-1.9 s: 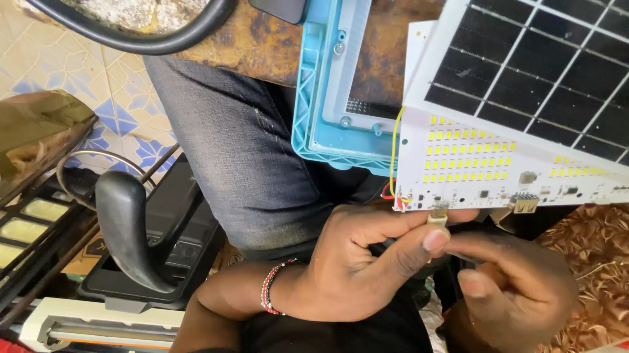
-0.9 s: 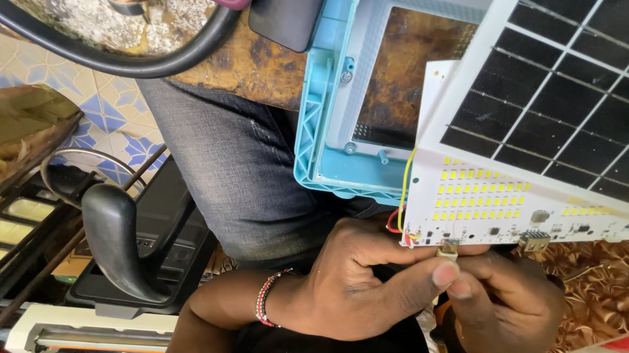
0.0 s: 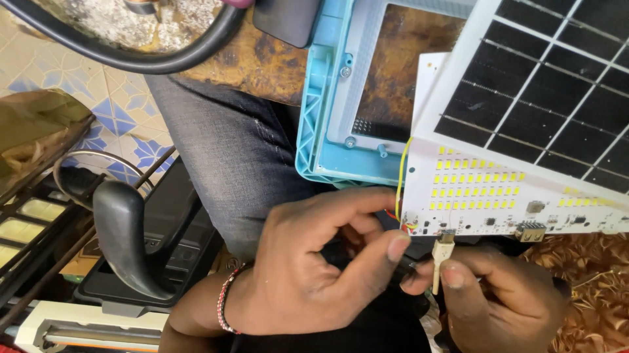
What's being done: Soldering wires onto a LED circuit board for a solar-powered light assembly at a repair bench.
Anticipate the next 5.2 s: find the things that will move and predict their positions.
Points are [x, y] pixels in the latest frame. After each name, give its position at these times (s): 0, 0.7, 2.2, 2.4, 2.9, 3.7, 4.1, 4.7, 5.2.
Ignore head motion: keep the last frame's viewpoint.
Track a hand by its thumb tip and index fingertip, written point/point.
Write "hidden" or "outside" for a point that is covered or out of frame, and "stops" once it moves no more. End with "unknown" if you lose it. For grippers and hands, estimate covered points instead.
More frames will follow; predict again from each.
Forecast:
left hand: [401, 235]/[403, 204] [412, 231]/[421, 225] [438, 230]/[422, 216] [438, 230]/[422, 222] [440, 230]/[419, 223] [433, 227]/[405, 233] [431, 229]/[397, 233] [442, 226]/[428, 207] [450, 227]/[422, 214]
right hand: [442, 254]/[421, 267] [444, 259]/[422, 270] [443, 259]/[431, 289] [442, 258]/[430, 290] [438, 256]/[430, 287] [431, 254]/[413, 267] [433, 251]/[416, 270] [437, 247]/[424, 289] [440, 247]/[421, 282]

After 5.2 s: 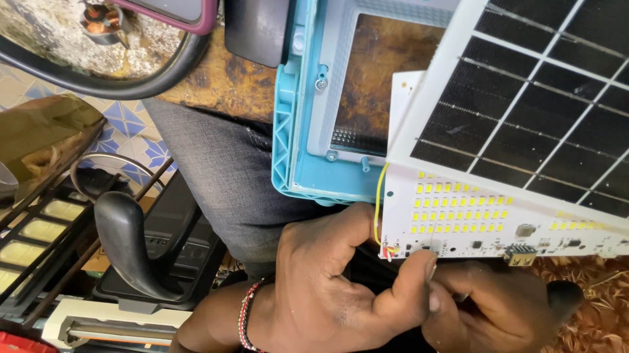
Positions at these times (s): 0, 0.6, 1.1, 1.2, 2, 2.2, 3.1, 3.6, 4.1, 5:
white USB plug with short cable stub: [432, 271] [431, 274] [432, 275] [431, 275] [433, 272] [436, 274] [430, 273] [430, 286] [423, 284] [431, 271]
left hand: [433, 255]/[407, 238] [425, 256]/[412, 232] [425, 260]/[406, 235] [425, 258]/[406, 233] [427, 256]/[398, 240] [429, 248]/[423, 237] [442, 273]/[413, 257] [444, 292]/[418, 257] [428, 274]/[388, 270] [432, 244]/[417, 263]
right hand: [427, 272]/[411, 302] [431, 284]/[418, 293] [430, 285]/[415, 297] [430, 282]/[413, 301] [435, 290]/[420, 289] [500, 299]/[459, 285] outside unknown

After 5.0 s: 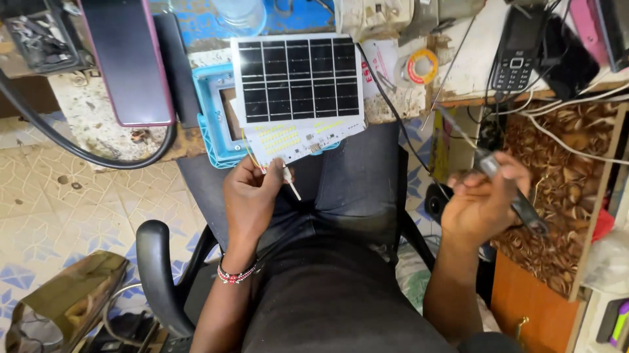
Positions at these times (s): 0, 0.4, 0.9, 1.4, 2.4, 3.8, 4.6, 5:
soldering iron with black and grey handle: [490, 167] [459, 156] [458, 151] [451, 153] [454, 153] [509, 183] [367, 165] [371, 160]
left hand: [278, 162]/[280, 175] [278, 162]/[280, 167] [276, 163]/[280, 168] [277, 161]/[279, 168] [277, 163]/[279, 169] [277, 161]/[278, 178] [274, 161]/[257, 186] [273, 159]/[259, 182]
right hand: [508, 170]/[500, 165] [476, 155]/[467, 149] [476, 151]/[465, 145] [466, 151]/[462, 145] [469, 152]/[464, 143] [499, 171]/[471, 186] [368, 159]/[392, 154] [373, 152]/[394, 150]

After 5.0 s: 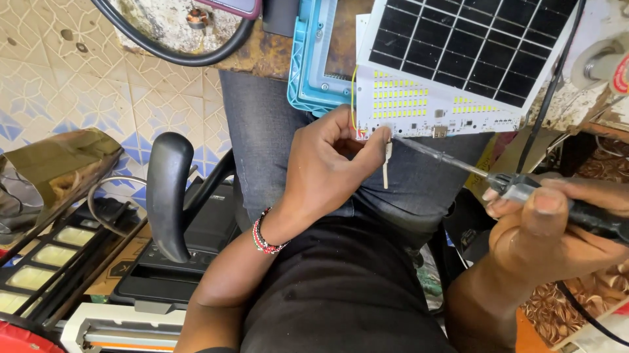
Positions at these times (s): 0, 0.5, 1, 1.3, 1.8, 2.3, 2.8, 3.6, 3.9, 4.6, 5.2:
soldering iron with black and grey handle: [521, 189] [514, 192] [531, 203] [537, 227] [503, 221] [497, 218] [497, 219] [502, 223] [570, 253] hidden hidden
left hand: [385, 133]/[353, 156] [385, 134]/[354, 157] [385, 136]/[351, 158] [384, 136]/[345, 157] [383, 136]/[344, 155] [384, 135]/[346, 155] [383, 136]/[349, 156] [382, 137]/[352, 156] [378, 135]/[346, 158] [383, 136]/[371, 156] [392, 123]/[370, 139]
right hand: [547, 187]/[556, 187] [533, 196]/[560, 189] [538, 225]/[562, 207] [563, 257]/[561, 233] [511, 237]/[527, 222] [504, 235]/[524, 220] [506, 234]/[523, 223] [511, 240]/[530, 228] [582, 262]/[535, 241] unknown

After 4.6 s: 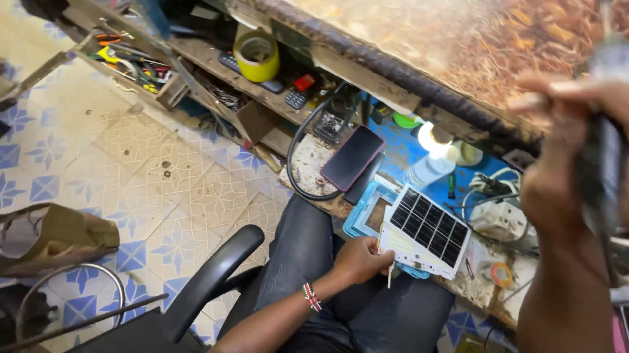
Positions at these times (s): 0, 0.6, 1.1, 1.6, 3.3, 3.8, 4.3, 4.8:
soldering iron with black and grey handle: [607, 69] outside [426, 23] outside [626, 79] outside outside outside
flat metal file: hidden hidden outside [501, 66] stops
right hand: [577, 99]/[547, 102] outside [403, 42]/[422, 17] outside outside/[614, 86] outside/[614, 97] outside outside

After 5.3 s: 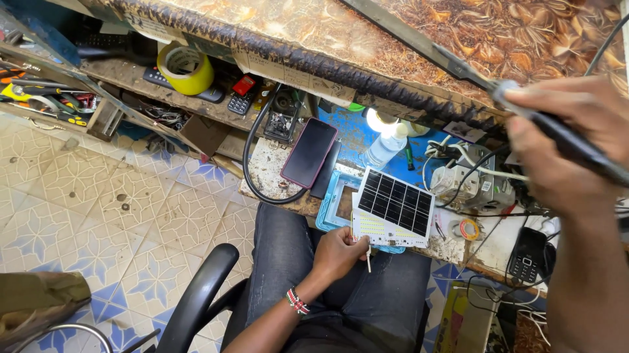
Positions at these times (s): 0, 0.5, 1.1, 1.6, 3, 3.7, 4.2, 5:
soldering iron with black and grey handle: [511, 96] [515, 103] [614, 268] [599, 298] [488, 291] [487, 293] [505, 319] [436, 287]
right hand: [518, 114]/[514, 99] [526, 117]/[528, 100] [620, 277]/[592, 280] [627, 293]/[584, 283] [504, 294]/[493, 298] [503, 297]/[493, 299] [522, 330]/[512, 320] [445, 284]/[446, 288]

